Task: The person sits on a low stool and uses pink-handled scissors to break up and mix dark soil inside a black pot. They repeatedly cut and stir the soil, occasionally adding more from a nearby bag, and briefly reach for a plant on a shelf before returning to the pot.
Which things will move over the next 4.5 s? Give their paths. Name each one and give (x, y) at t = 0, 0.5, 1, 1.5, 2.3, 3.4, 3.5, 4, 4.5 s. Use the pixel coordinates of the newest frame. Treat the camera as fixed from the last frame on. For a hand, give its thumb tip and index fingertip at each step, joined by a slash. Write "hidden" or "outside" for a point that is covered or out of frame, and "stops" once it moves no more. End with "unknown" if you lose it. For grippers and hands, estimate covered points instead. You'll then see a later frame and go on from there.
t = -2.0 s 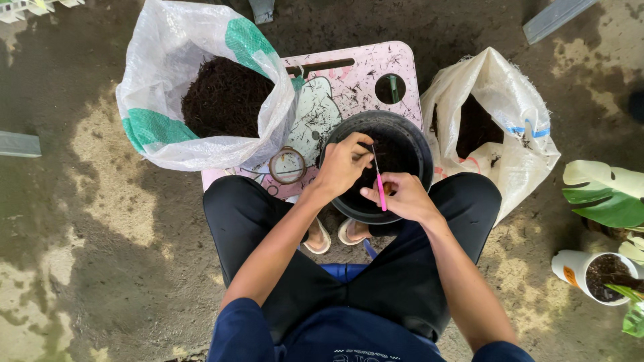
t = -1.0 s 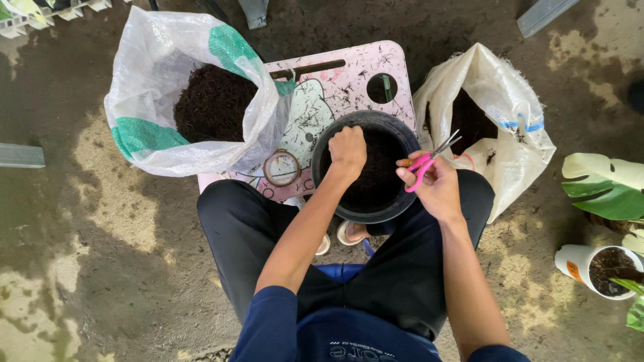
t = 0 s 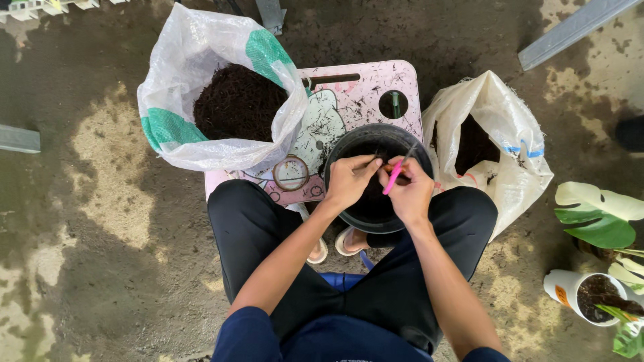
pink-handled scissors: (396, 171) (386, 175) (378, 189) (378, 188) (376, 192) (467, 165) (469, 166) (472, 157) (432, 163)
left hand: (378, 163)/(376, 158) (368, 159)/(369, 151) (364, 159)/(365, 154) (365, 162)/(366, 159) (365, 168)/(365, 164) (391, 189)/(387, 148) (391, 195)/(396, 155) (382, 168)/(390, 146) (382, 168)/(377, 154)
right hand: (379, 171)/(389, 162) (373, 176)/(388, 166) (365, 200)/(368, 197) (364, 195)/(373, 201) (363, 199)/(377, 205) (462, 161)/(443, 166) (464, 160)/(443, 166) (471, 153)/(447, 162) (418, 159)/(412, 168)

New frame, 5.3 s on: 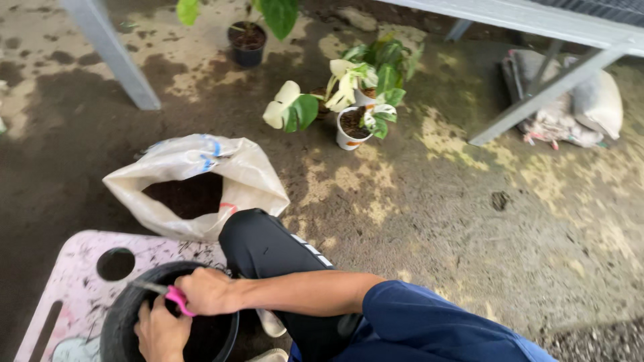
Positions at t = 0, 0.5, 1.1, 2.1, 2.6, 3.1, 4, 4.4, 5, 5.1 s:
pink-handled scissors: (171, 295) (165, 305) (152, 297) (137, 316) (149, 327) (154, 312) (163, 315) (162, 317) (153, 305) (159, 304)
left hand: (186, 305)/(169, 295) (180, 292)/(167, 289) (166, 296)/(161, 295) (131, 325)/(136, 315) (107, 338)/(119, 337) (126, 353)/(137, 337) (138, 334)/(168, 312) (152, 326)/(172, 310) (170, 326)/(165, 319) (158, 330)/(154, 321)
right hand: (182, 309)/(186, 300) (181, 318)/(179, 305) (156, 322)/(168, 304) (133, 337)/(143, 319) (152, 349)/(152, 341) (159, 335)/(150, 330) (171, 333)/(159, 325) (172, 330)/(158, 319) (153, 332)/(149, 315) (157, 328)/(158, 314)

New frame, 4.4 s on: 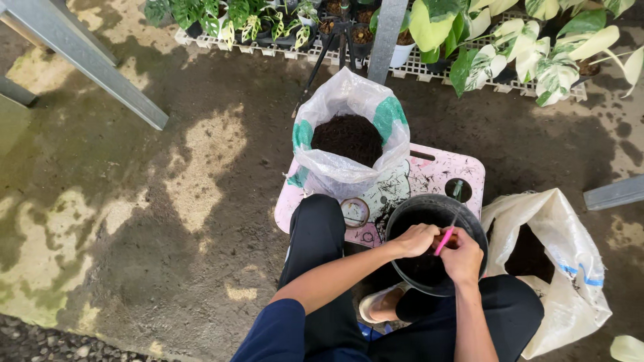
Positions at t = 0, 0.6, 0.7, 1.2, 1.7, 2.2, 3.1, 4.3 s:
pink-handled scissors: (447, 235) (469, 234) (467, 237) (447, 254) (444, 249) (446, 250) (448, 254) (486, 261)
left hand: (438, 227)/(439, 238) (440, 242)/(442, 236) (438, 233)/(441, 228) (440, 214)/(442, 211) (442, 220)/(442, 221) (439, 224)/(440, 222) (441, 224)/(444, 221) (417, 262)/(419, 240)
right hand: (435, 242)/(445, 232) (446, 233)/(457, 229) (448, 236)/(455, 234) (434, 252)/(434, 258) (430, 248)/(434, 259) (432, 248)/(435, 261) (433, 250)/(432, 261) (479, 252)/(465, 262)

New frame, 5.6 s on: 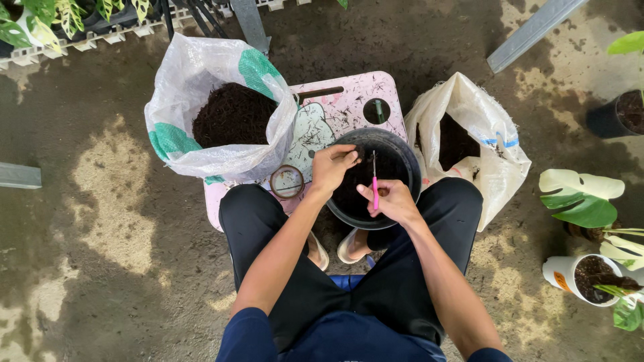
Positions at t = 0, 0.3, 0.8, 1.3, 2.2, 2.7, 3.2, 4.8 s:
pink-handled scissors: (374, 185) (372, 188) (373, 188) (377, 184) (349, 212) (349, 212) (349, 212) hidden
left hand: (355, 153)/(355, 148) (362, 161)/(361, 154) (364, 165)/(365, 161) (355, 161)/(361, 152) (371, 146)/(378, 140) (389, 158)/(394, 154) (386, 167)/(384, 166) (394, 203)/(389, 182)
right hand: (360, 187)/(367, 197) (359, 189)/(362, 195) (357, 191)/(367, 201) (361, 195)/(375, 190) (128, 8)/outside unknown

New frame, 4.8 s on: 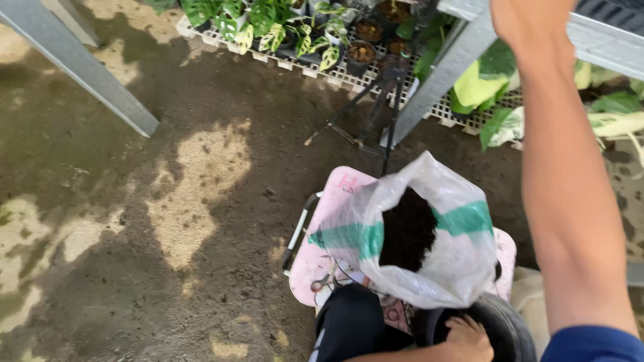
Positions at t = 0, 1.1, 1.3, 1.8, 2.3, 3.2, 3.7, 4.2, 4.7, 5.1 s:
pink-handled scissors: hidden (462, 351) (459, 351) (459, 342) (492, 347) (493, 343) (485, 338) (491, 343) (483, 352) (481, 348)
left hand: (476, 358)/(476, 331) (442, 330)/(444, 328) (447, 328)/(454, 324) (443, 329)/(440, 316) (447, 328)/(445, 316) (458, 321)/(458, 310) (461, 315)/(454, 308) (441, 322)/(435, 312) (439, 325)/(440, 319) (434, 327)/(433, 319)

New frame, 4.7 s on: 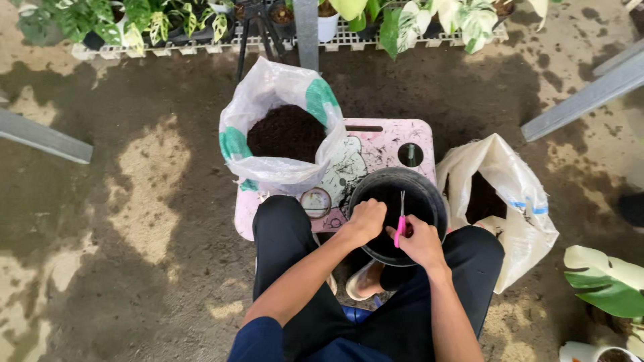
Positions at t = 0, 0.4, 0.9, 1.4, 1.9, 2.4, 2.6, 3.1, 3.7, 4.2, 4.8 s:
left hand: (377, 222)/(377, 217) (374, 225)/(372, 220) (386, 201)/(385, 192) (384, 208)/(388, 196) (387, 206)/(380, 206) (396, 197)/(380, 212) (391, 201)/(388, 208) (394, 198)/(397, 192) (393, 193)/(395, 187) (395, 199)/(395, 195) (395, 199)/(397, 194)
right hand: (388, 230)/(403, 230) (384, 227)/(400, 230) (385, 227)/(390, 229) (387, 222)/(387, 233) (387, 223)/(387, 231) (395, 232)/(394, 227) (393, 228)/(393, 232) (393, 221)/(391, 232) (390, 226)/(390, 231) (391, 224)/(391, 230) (387, 226)/(388, 236)

